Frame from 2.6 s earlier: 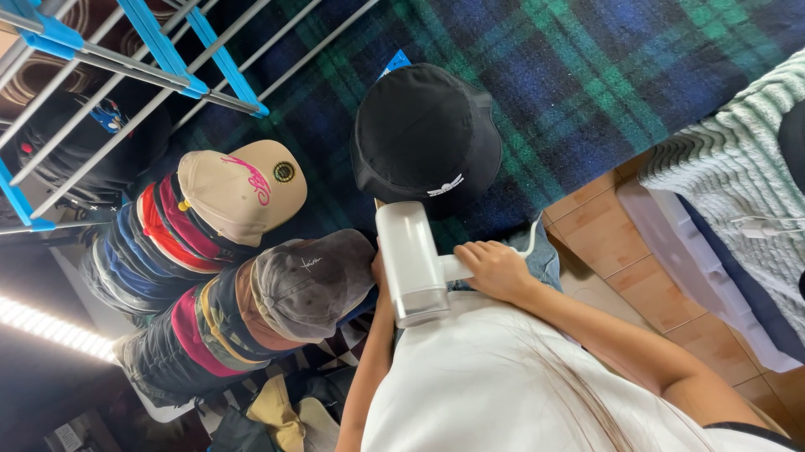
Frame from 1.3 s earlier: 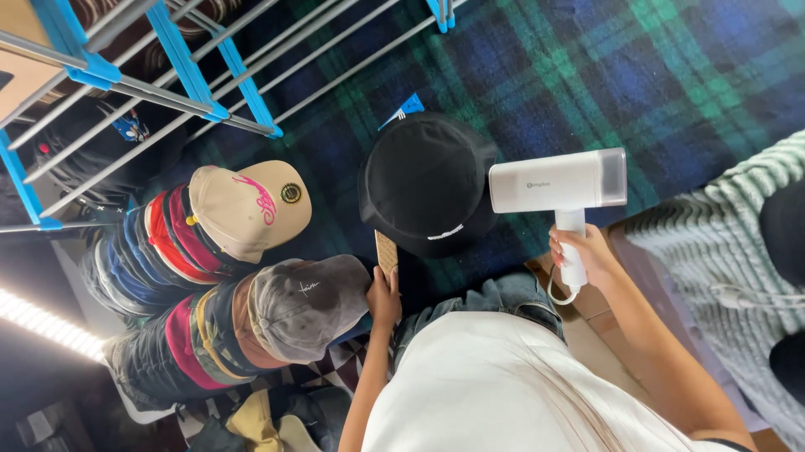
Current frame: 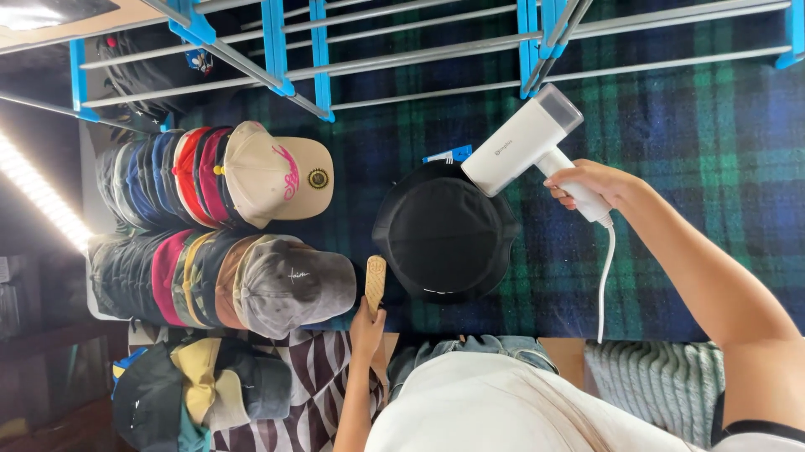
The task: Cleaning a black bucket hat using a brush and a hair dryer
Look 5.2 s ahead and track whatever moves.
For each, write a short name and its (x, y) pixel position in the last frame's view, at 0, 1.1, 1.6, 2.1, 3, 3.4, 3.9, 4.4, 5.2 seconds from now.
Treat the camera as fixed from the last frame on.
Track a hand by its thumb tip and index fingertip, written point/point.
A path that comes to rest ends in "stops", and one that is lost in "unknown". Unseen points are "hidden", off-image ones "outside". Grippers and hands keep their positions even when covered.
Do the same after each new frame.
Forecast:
white hair dryer: (525, 142) (559, 303) (443, 341) (371, 303) (396, 329) (361, 305) (328, 237) (349, 162) (411, 125)
left hand: (380, 308)/(364, 294) (371, 312)/(364, 312) (372, 318)/(366, 299) (364, 325)/(360, 300) (364, 319)/(362, 303) (365, 318)/(363, 299) (365, 312)/(364, 305) (359, 312)/(359, 312) (362, 310)/(360, 312)
right hand: (546, 184)/(551, 187) (531, 348)/(534, 350) (457, 389)/(462, 367) (377, 343)/(399, 334) (402, 369)/(427, 363) (373, 342)/(401, 330) (349, 249)/(387, 254) (360, 156)/(399, 172) (424, 118)/(455, 135)

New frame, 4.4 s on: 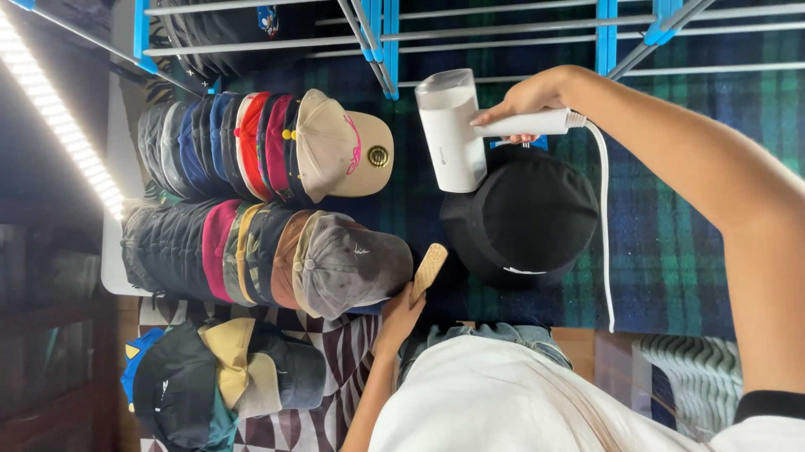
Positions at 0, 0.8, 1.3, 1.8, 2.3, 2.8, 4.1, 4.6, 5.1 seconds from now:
white hair dryer: (453, 131) (513, 98) (507, 97) (571, 100) (645, 145) (683, 165) (579, 311) (511, 252) (671, 271)
right hand: (471, 123)/(502, 145) (532, 93)/(554, 114) (524, 94)/(544, 116) (590, 100)/(609, 127) (666, 152)/(671, 188) (700, 185)/(681, 219) (590, 365)/(612, 351) (531, 298)/(554, 285) (639, 314)/(640, 341)

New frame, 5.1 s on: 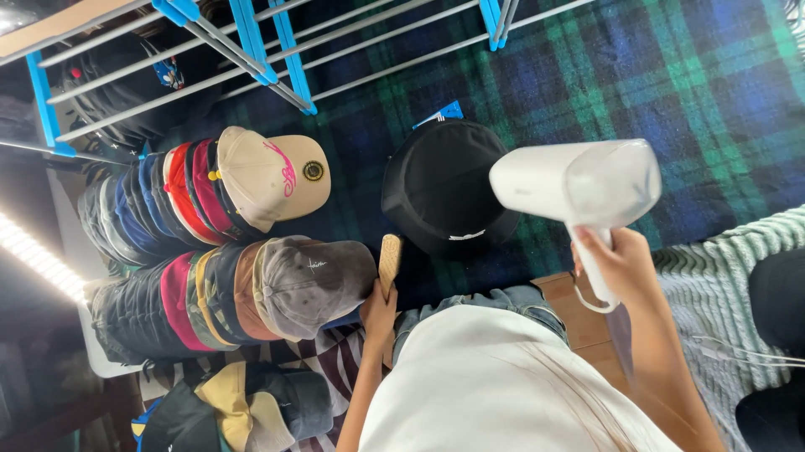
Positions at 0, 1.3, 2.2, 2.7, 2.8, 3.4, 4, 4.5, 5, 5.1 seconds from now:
black bucket hat: (447, 186) (447, 186) (447, 186) (453, 189) (452, 189) (452, 177) (452, 135) (453, 132) stops
white hair dryer: (575, 185) (643, 153) (645, 141) (642, 149) stops
wooden brush: (389, 262) (390, 258) (390, 245) (382, 254) stops
left hand: (391, 286)/(388, 290) (391, 285)/(385, 283) (395, 276)/(378, 276) (381, 195)/(386, 188) (379, 197)/(381, 190) (367, 183)/(379, 176) (365, 171)/(372, 162) (367, 170)/(376, 166) stops
right hand: (568, 236)/(578, 261) (630, 202)/(636, 190) (618, 184)/(634, 203) (522, 156)/(510, 146) (518, 159)/(512, 147) (528, 149)/(520, 141) (533, 127)/(518, 126) (541, 130)/(523, 123) (556, 128)/(522, 118) (561, 130)/(521, 117)

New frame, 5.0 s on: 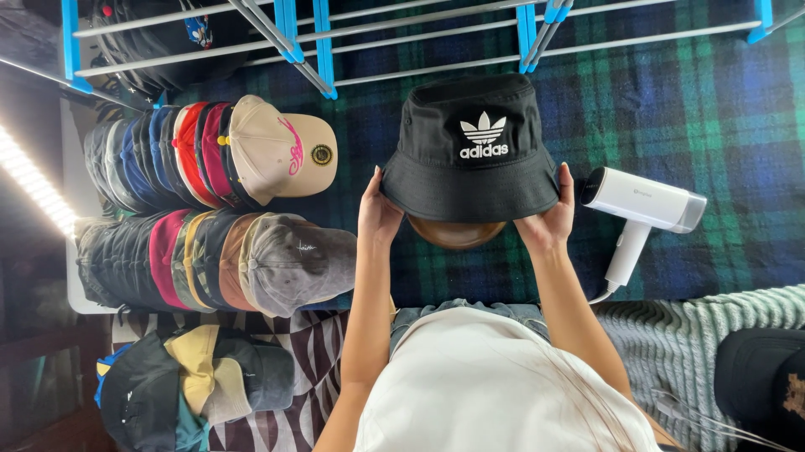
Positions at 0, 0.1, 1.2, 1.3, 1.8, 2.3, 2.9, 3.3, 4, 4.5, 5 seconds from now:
black bucket hat: (470, 151) (470, 150) (472, 154) (476, 156) (472, 135) (476, 137) (463, 140) (470, 85) (497, 108) (497, 129) (484, 140)
left hand: (380, 167)/(388, 166) (380, 167)/(389, 166) (367, 156)/(402, 163) (369, 157)/(405, 157) (439, 183)/(447, 168) (378, 172)/(403, 159) (421, 197)/(431, 185) (386, 147)/(366, 141) (332, 85)/(348, 100) (360, 103)/(351, 141) (341, 105)/(343, 132)
right hand: (567, 167)/(536, 150) (572, 170)/(536, 149) (544, 219)/(512, 165) (562, 220)/(531, 170) (532, 190)/(506, 153) (581, 177)/(565, 172) (532, 177)/(521, 173) (566, 128)/(544, 105) (626, 105)/(579, 61) (626, 135)/(632, 182) (644, 113)/(624, 155)

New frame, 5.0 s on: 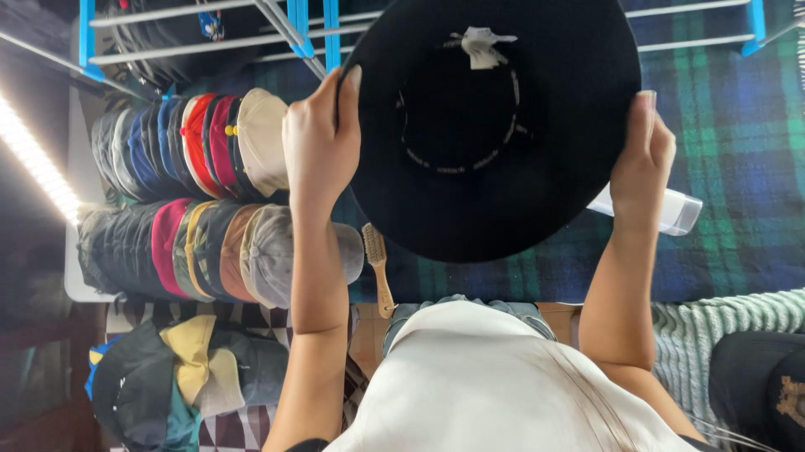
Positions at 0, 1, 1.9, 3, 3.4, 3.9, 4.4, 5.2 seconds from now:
black bucket hat: (488, 126) (426, 119) (441, 128) (477, 174) (452, 129) (437, 105) (443, 105) (417, 118)
wooden brush: (376, 256) (381, 276) (535, 171) (661, 65) (652, 103) (409, 214) (480, 169) (441, 201)
left hand: (353, 77)/(354, 106) (309, 99)/(321, 112) (329, 70)/(341, 81) (384, 154)/(381, 137) (325, 140)/(326, 114) (324, 93)/(338, 86) (339, 77)/(343, 97) (351, 190)/(330, 163)
right hand: (644, 95)/(625, 139) (401, 302)/(406, 290) (547, 222)/(538, 206) (582, 129)/(590, 106) (600, 175)/(594, 149) (445, 245)/(427, 202) (497, 209)/(498, 169) (458, 226)/(455, 215)

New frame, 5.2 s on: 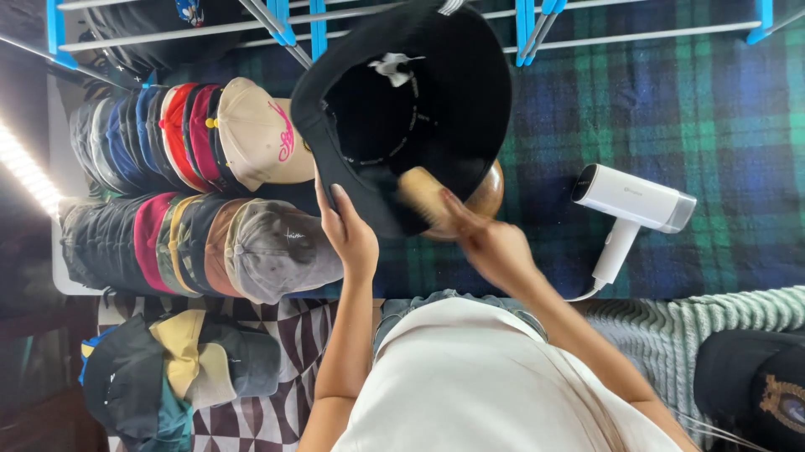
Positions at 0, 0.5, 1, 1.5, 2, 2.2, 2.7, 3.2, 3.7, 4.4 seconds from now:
black bucket hat: (405, 116) (403, 118) (421, 120) (434, 107) (421, 121) (427, 131) (418, 142) (422, 118) (416, 125) (397, 130)
wooden brush: (430, 201) (433, 171) (457, 188) (406, 209) (503, 149) (463, 177) (523, 106) outside (376, 192) (580, 163)
left hand: (336, 191)/(314, 163) (328, 186)/(316, 157) (328, 165)/(321, 127) (339, 163)/(328, 124) (326, 164)/(319, 122) (324, 148)/(323, 104) (325, 137)/(335, 100) (314, 129)/(323, 92) (315, 149)/(307, 103) (288, 158)/(278, 118)
right hand: (447, 228)/(444, 215) (469, 215)/(478, 215) (496, 222)/(495, 217) (431, 258)/(419, 215) (512, 187)/(510, 174) (504, 200)/(504, 197) (581, 112)/(575, 108) (622, 23)/outside (409, 235)/(400, 189) (564, 203)/(587, 165)

